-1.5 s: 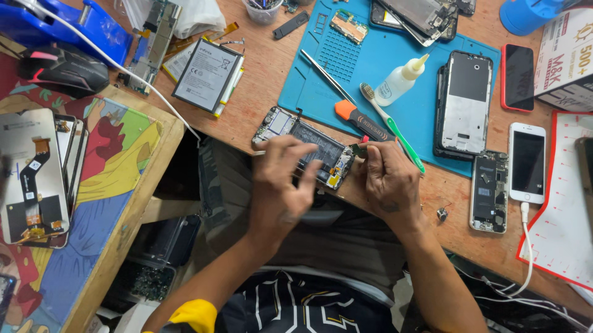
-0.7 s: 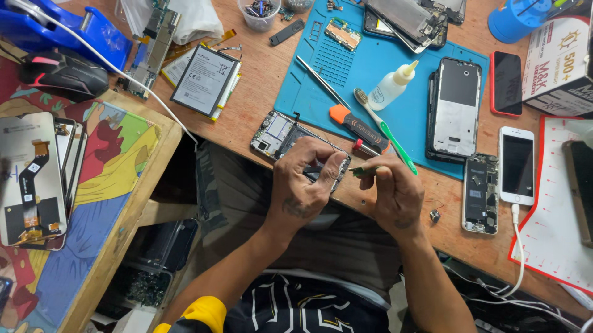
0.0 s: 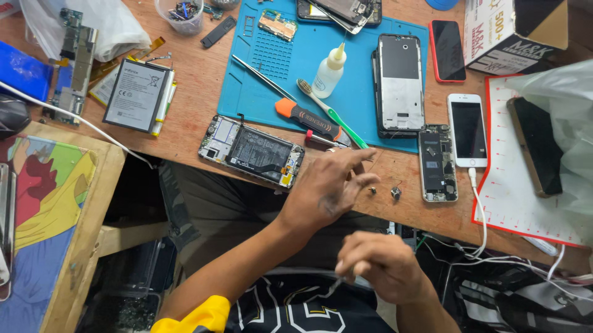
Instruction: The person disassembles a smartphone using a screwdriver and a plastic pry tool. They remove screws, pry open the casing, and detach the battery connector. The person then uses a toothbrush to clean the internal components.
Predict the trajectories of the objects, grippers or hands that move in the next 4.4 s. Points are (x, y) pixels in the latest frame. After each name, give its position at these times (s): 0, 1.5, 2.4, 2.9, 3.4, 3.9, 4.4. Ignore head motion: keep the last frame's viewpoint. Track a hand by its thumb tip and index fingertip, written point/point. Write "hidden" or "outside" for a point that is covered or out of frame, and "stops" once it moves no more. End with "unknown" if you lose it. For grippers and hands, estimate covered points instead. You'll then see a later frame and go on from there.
opened smartphone with exposed battery and yellow sticker: (251, 153) (251, 153) (251, 153) (264, 161) (272, 164) stops
left hand: (367, 181)/(371, 152) (110, 324)/(108, 320) (140, 279)/(143, 268) (232, 171)/(227, 157) (260, 188)/(249, 161) (256, 199)/(239, 133) (256, 194)/(244, 139)
right hand: (356, 270)/(343, 268) (323, 189)/(328, 177) (314, 195)/(316, 176) (294, 204)/(311, 155) (304, 193)/(315, 151) (317, 139)/(317, 120) (322, 138)/(316, 108)

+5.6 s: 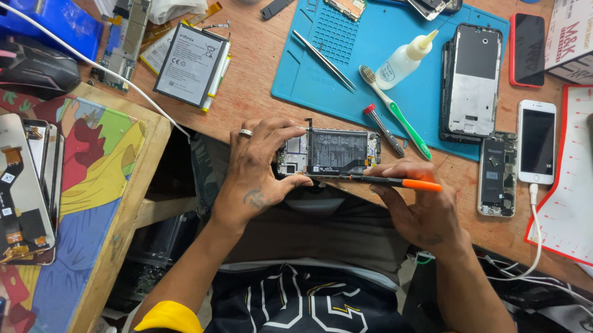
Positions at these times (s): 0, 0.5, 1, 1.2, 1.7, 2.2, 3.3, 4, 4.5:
orange and black utility knife: (389, 181) (397, 161) (381, 167) (378, 186) (346, 228) (385, 193) (331, 228) (390, 208) (400, 167)
right hand: (373, 186)/(391, 170) (378, 175)/(389, 152) (364, 179)/(373, 161) (362, 190)/(371, 177) (341, 228)/(347, 224) (367, 195)/(372, 185) (323, 217)/(331, 217) (384, 204)/(384, 199) (380, 178)/(388, 171)

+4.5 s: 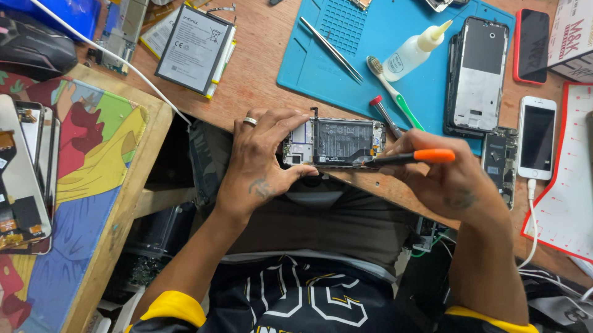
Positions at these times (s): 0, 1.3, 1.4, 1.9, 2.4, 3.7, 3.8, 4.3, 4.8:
orange and black utility knife: (406, 159) (371, 217) (360, 217) (359, 222) (374, 193) (385, 163) (380, 164) (343, 217) (353, 209)
left hand: (316, 179)/(307, 117) (315, 178)/(306, 116) (315, 177)/(306, 115) (315, 180)/(294, 91) (313, 179)/(270, 78) (311, 179)/(289, 89) (310, 179)/(289, 90) (310, 178)/(293, 94) (309, 178)/(293, 97)
right hand: (387, 169)/(396, 163) (363, 206)/(372, 205) (357, 206)/(363, 208) (349, 204)/(361, 207) (353, 188)/(365, 186) (357, 176)/(367, 162) (354, 175)/(365, 163) (341, 208)/(346, 204) (343, 199)/(353, 198)

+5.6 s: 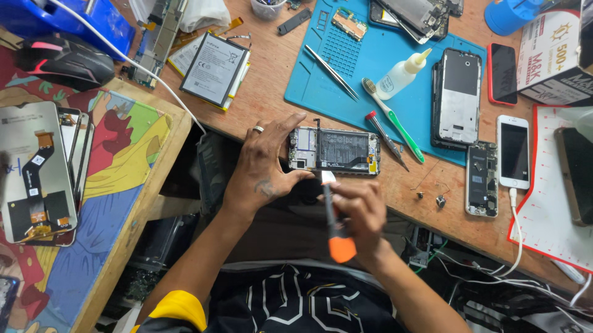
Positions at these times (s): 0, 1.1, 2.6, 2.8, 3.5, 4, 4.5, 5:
orange and black utility knife: (335, 219) (348, 218) (393, 194) (364, 218) (405, 195) (364, 220) (393, 192) (353, 217)
left hand: (312, 178)/(302, 110) (312, 181)/(304, 116) (309, 181)/(305, 124) (310, 180)/(304, 123) (310, 182)/(305, 128) (309, 179)/(305, 128) (309, 183)/(304, 133) (309, 179)/(301, 130)
right hand: (332, 200)/(339, 203) (339, 201)/(349, 202) (371, 192)/(383, 188) (361, 201)/(368, 199) (377, 191)/(387, 188) (361, 204)/(367, 204) (368, 191)/(374, 183) (346, 199)/(355, 200)

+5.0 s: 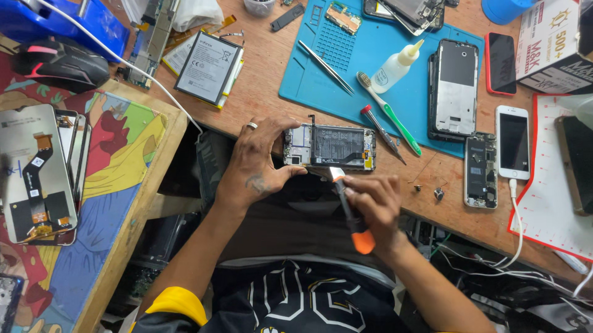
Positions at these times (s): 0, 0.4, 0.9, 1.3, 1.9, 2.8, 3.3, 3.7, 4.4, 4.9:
orange and black utility knife: (350, 212) (342, 213) (352, 190) (361, 182) (365, 170) (311, 208) (326, 208) (331, 207) (443, 183) (415, 112)
left hand: (305, 175)/(296, 125) (305, 175)/(294, 126) (306, 174)/(295, 124) (305, 176)/(295, 126) (306, 177)/(296, 126) (305, 175)/(295, 126) (304, 174)/(294, 126) (303, 174)/(293, 128) (300, 174)/(291, 125) (294, 140)/(277, 97)
right hand: (343, 194)/(352, 195) (338, 198)/(343, 195) (326, 186)/(341, 182) (336, 181)/(352, 179) (338, 175)/(352, 172) (313, 196)/(315, 196) (318, 190)/(325, 187) (312, 176)/(325, 185) (398, 172)/(419, 168) (409, 130)/(425, 110)

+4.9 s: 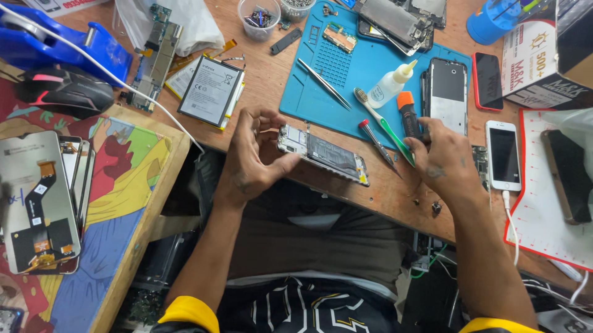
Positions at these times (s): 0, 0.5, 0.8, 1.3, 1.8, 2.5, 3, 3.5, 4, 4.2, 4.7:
opened smartphone with exposed battery and yellow sticker: (322, 155) (319, 163) (319, 163) (320, 167) (328, 165) (330, 166) (326, 167) (327, 168) (319, 167) (319, 166) (324, 165)
white squeeze bottle with yellow nozzle: (389, 86) (389, 86) (389, 86) (393, 102) (389, 158) (389, 158) (397, 158) (410, 160) (423, 161) (442, 127) (392, 67)
left hand: (295, 156)/(276, 115) (278, 127)/(273, 101) (283, 184)/(276, 180) (274, 174)/(282, 175) (283, 183)/(284, 179) (287, 184)/(289, 179) (284, 185)/(286, 179) (285, 184)/(287, 179) (277, 184)/(279, 177) (280, 184)/(282, 180) (281, 185)/(264, 173)
right hand: (406, 139)/(421, 119) (372, 159)/(387, 135) (385, 103)/(426, 66) (375, 120)/(389, 82) (379, 177)/(381, 137) (380, 176)/(383, 139) (389, 173)/(390, 139) (403, 178)/(402, 141) (412, 174)/(416, 140) (426, 137)/(451, 108) (377, 72)/(397, 56)

